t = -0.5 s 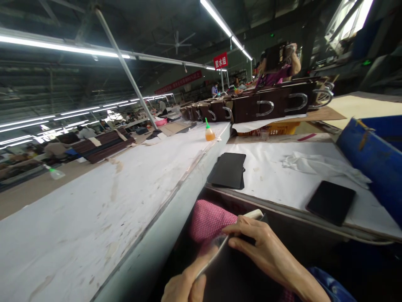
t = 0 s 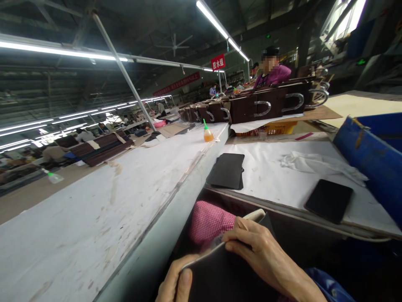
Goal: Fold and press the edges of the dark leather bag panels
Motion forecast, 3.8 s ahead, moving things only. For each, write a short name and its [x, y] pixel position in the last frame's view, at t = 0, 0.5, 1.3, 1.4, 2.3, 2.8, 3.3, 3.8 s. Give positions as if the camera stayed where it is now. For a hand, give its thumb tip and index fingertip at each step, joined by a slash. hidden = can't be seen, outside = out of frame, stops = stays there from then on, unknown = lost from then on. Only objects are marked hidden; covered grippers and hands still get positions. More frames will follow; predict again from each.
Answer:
dark leather bag panel with plastic-wrapped handle: [226, 252] [230, 254] [229, 252] [229, 250] [229, 252] [236, 260] [227, 232] [230, 238]
black leather lining piece: [223, 277] [223, 274] [238, 279] [239, 276] [239, 273] [250, 272] [235, 245] [243, 255]
right hand: [223, 238]/[220, 246] [223, 237]/[223, 246] [234, 247]/[224, 235] [236, 241]/[230, 235] [233, 232]/[229, 233] [235, 228]/[233, 233] [257, 211]/[260, 219] [257, 220]/[255, 229]

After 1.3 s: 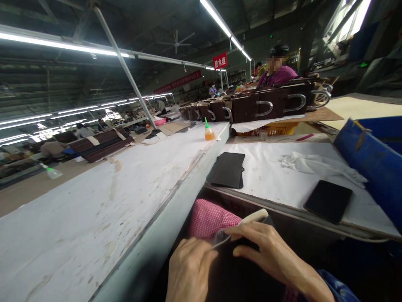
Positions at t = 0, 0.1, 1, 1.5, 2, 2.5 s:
dark leather bag panel with plastic-wrapped handle: [229, 250] [230, 248] [229, 250] [236, 258] [229, 230] [232, 236]
black leather lining piece: [239, 277] [239, 274] [239, 271] [250, 270] [237, 243] [245, 252]
left hand: [206, 246]/[211, 259] [206, 247]/[210, 261] [206, 252]/[205, 269] [223, 236]/[227, 230] [206, 239]/[212, 223] [207, 254]/[218, 232]
right hand: [235, 246]/[225, 233] [237, 239]/[230, 233] [234, 230]/[230, 231] [236, 227]/[233, 231] [259, 210]/[261, 218] [259, 218]/[257, 227]

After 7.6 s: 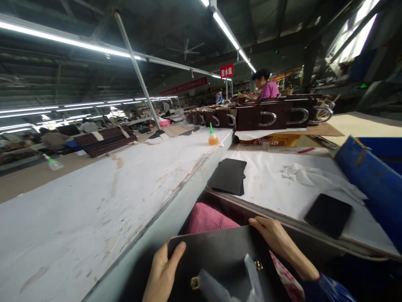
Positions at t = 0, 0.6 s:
dark leather bag panel with plastic-wrapped handle: [223, 264] [213, 264]
left hand: [186, 237]/[188, 237] [185, 237]/[184, 257]
right hand: [245, 218]/[253, 234] [204, 233]/[211, 242]

